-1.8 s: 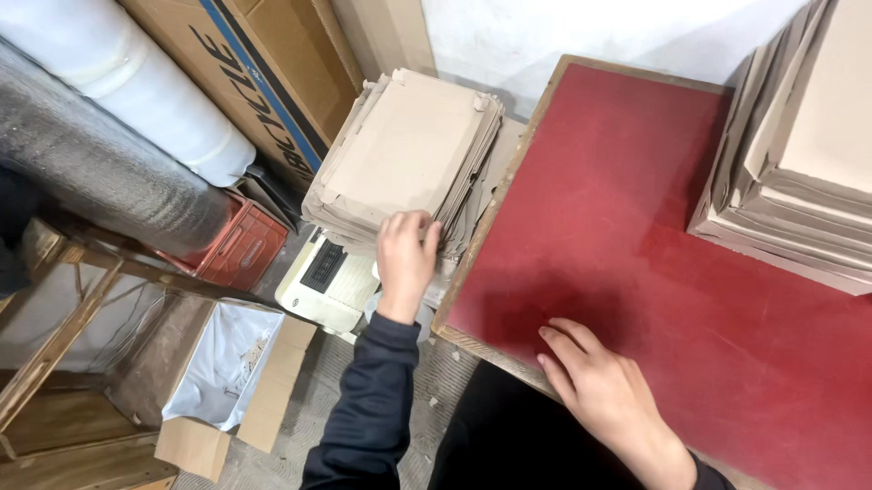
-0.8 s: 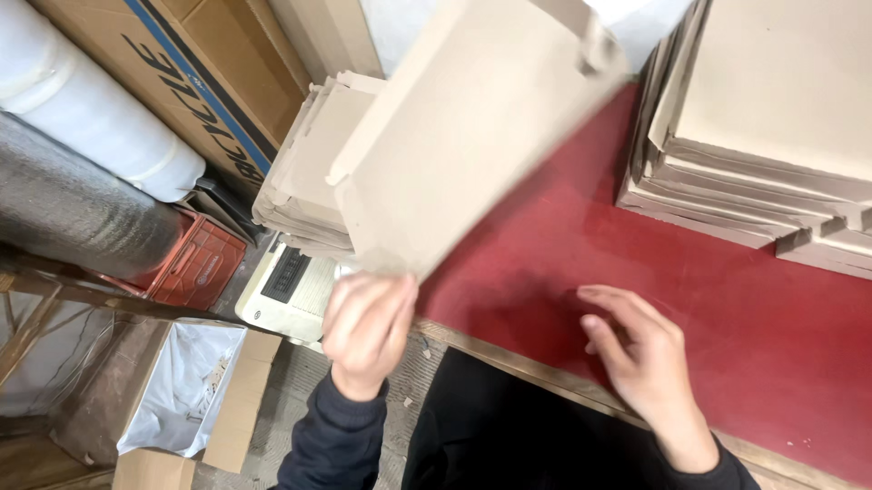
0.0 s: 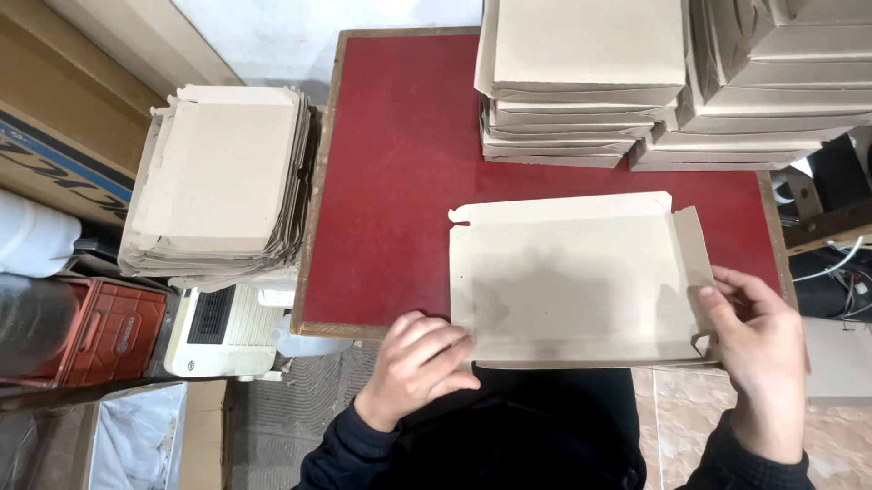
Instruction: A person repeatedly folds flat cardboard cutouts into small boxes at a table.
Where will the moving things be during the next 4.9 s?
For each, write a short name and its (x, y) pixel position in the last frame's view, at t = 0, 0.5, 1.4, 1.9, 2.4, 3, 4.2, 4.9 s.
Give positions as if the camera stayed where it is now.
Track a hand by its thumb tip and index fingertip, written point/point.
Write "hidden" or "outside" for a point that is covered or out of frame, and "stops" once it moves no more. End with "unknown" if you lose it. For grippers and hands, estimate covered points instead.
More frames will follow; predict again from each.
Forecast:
large cardboard box cutout: (578, 286) (549, 276) (512, 270) (568, 271) (585, 272) (615, 300) (528, 46) (528, 46)
smaller cardboard box cutout: (221, 170) (221, 170) (223, 164) (217, 161) (210, 148) (292, 136) (540, 293) (539, 302)
left hand: (481, 388)/(469, 345) (318, 270)/(313, 264) (284, 228)/(293, 223) (274, 218)/(281, 222) (235, 188)/(244, 193) (226, 255)/(211, 261) (490, 395)/(464, 366) (600, 239)/(604, 227)
right hand: (706, 290)/(712, 271) (519, 296)/(513, 257) (485, 340)/(474, 312) (563, 368)/(541, 334) (599, 354)/(598, 323) (672, 397)/(650, 383) (724, 161)/(718, 152) (666, 246)/(665, 236)

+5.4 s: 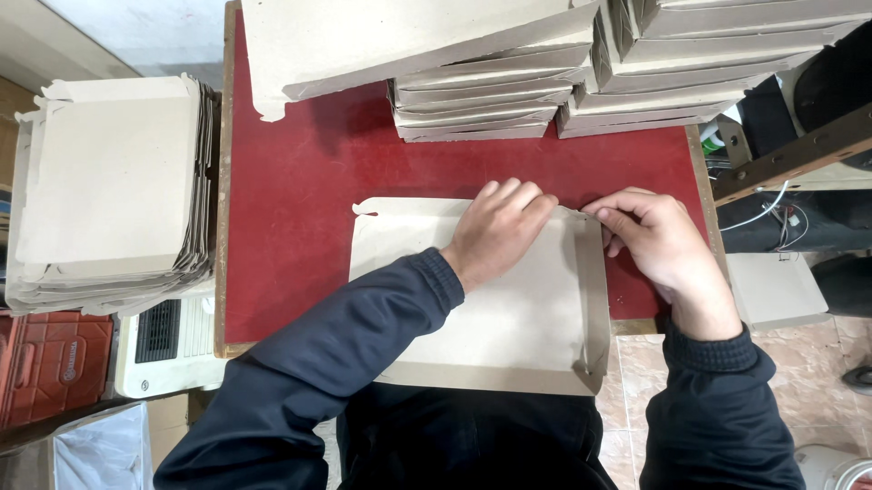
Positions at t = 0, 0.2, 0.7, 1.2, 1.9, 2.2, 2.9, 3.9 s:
smaller cardboard box cutout: (480, 297) (479, 297) (476, 296) (476, 296) (460, 290) (444, 289) (470, 313) (469, 318)
left hand: (546, 211)/(546, 210) (546, 209)/(546, 211) (542, 208)/(548, 209) (542, 208)/(550, 210) (470, 196)/(487, 187) (394, 186)/(401, 154) (471, 190)/(476, 190) (477, 194)/(482, 199)
right hand: (601, 211)/(586, 211) (594, 213)/(583, 212) (586, 213)/(579, 210) (583, 213)/(580, 209) (598, 200)/(590, 209) (596, 201)/(584, 211) (571, 202)/(563, 196) (553, 199)/(555, 201)

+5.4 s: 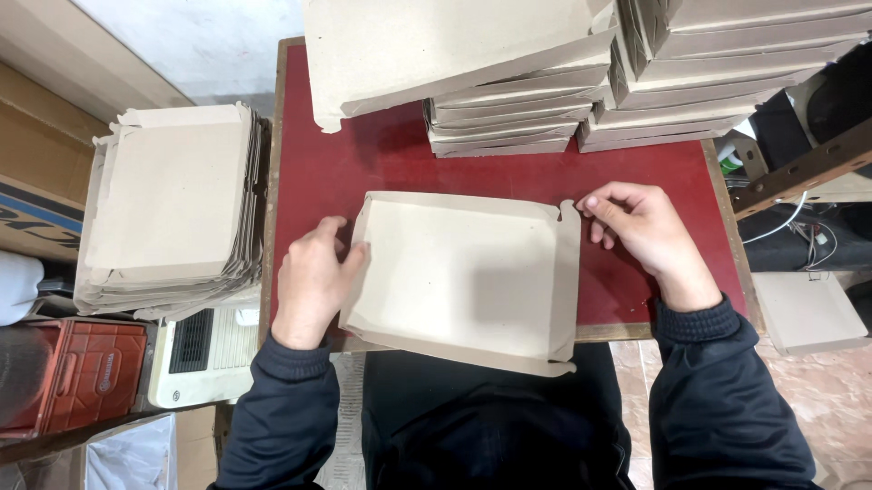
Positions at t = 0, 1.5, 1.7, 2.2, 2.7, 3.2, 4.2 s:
smaller cardboard box cutout: (463, 279) (482, 303) (482, 303) (480, 303) (481, 300) (476, 280) (505, 316)
left hand: (359, 249)/(344, 226) (419, 224)/(417, 228) (421, 223)/(418, 230) (423, 223)/(417, 230) (420, 221)/(417, 227) (381, 277)/(383, 258) (463, 198)/(458, 200)
right hand: (589, 200)/(582, 207) (565, 219)/(562, 207) (565, 220)/(563, 207) (564, 222)/(562, 216) (564, 216)/(562, 212) (605, 187)/(598, 200) (553, 183)/(548, 184)

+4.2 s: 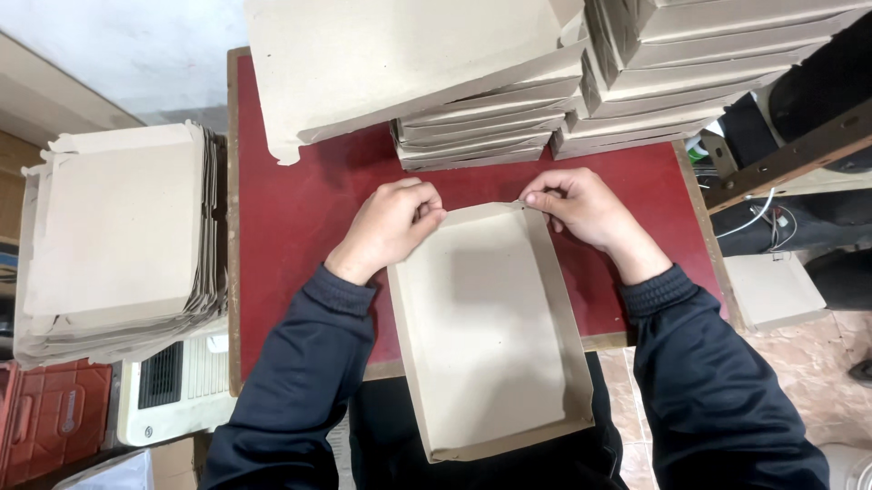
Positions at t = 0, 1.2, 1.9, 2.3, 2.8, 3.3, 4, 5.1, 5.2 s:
large cardboard box cutout: (409, 52) (409, 52) (409, 52) (409, 52) (409, 52) (386, 100) (435, 161) (432, 149) (433, 148)
smaller cardboard box cutout: (488, 331) (478, 332) (483, 308) (473, 292) (472, 342) stops
left hand: (436, 217)/(431, 219) (447, 214)/(438, 216) (381, 221)/(379, 219) (358, 260)/(353, 244) (250, 82)/(296, 96) (271, 192)/(261, 166) (322, 245)/(334, 230) (324, 262)/(321, 221) (321, 260)/(325, 221)
right hand: (527, 196)/(522, 196) (520, 207)/(527, 210) (560, 162)/(556, 183) (583, 147)/(573, 173) (579, 154)/(579, 189) (582, 147)/(574, 176) (571, 195)/(567, 152) (560, 200)/(559, 141) (564, 200)/(562, 143)

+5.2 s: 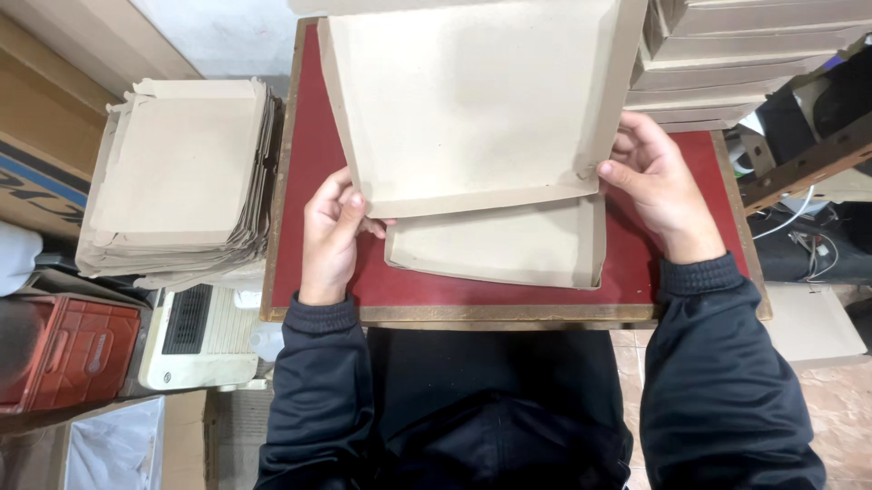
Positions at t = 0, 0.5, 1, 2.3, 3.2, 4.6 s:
large cardboard box cutout: (477, 95) (489, 103) (496, 107) (555, 232) (558, 210) (560, 213)
left hand: (360, 194)/(366, 164) (342, 190)/(361, 157) (372, 213)/(355, 160) (406, 309)/(402, 295) (406, 280)/(397, 260) (429, 283)/(427, 267)
right hand: (595, 165)/(598, 110) (617, 155)/(621, 109) (615, 164)/(629, 109) (764, 218)/(708, 199) (746, 193)/(695, 185) (757, 193)/(703, 188)

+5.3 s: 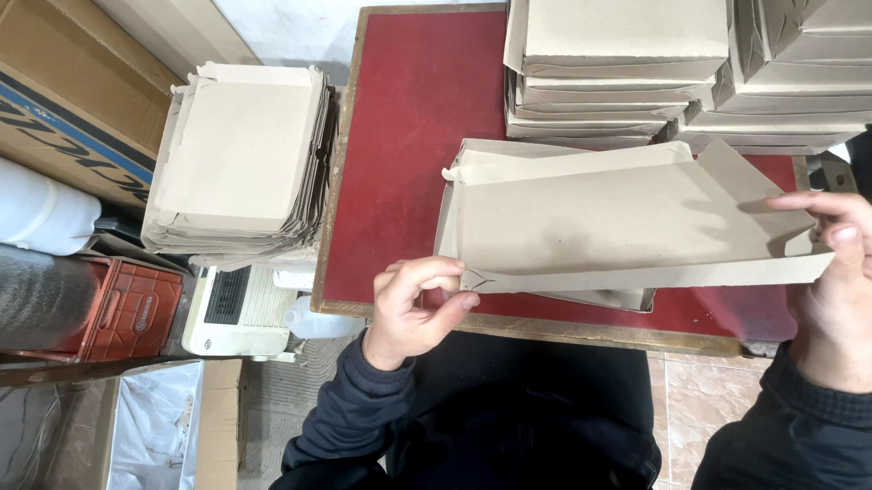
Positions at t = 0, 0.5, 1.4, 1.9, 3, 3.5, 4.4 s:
large cardboard box cutout: (624, 220) (617, 204) (581, 222) (535, 187) (511, 282) (512, 286) (514, 260)
left hand: (476, 293)/(460, 269) (473, 292)/(455, 288) (432, 258)/(448, 238) (405, 95)/(393, 124) (495, 161)/(519, 158) (501, 168)/(526, 165) (475, 127)/(497, 120)
right hand: (845, 227)/(785, 209) (834, 240)/(801, 201) (731, 307)/(764, 220) (769, 287)/(769, 215) (581, 160)/(578, 149) (576, 163)/(575, 161) (645, 115)/(612, 133)

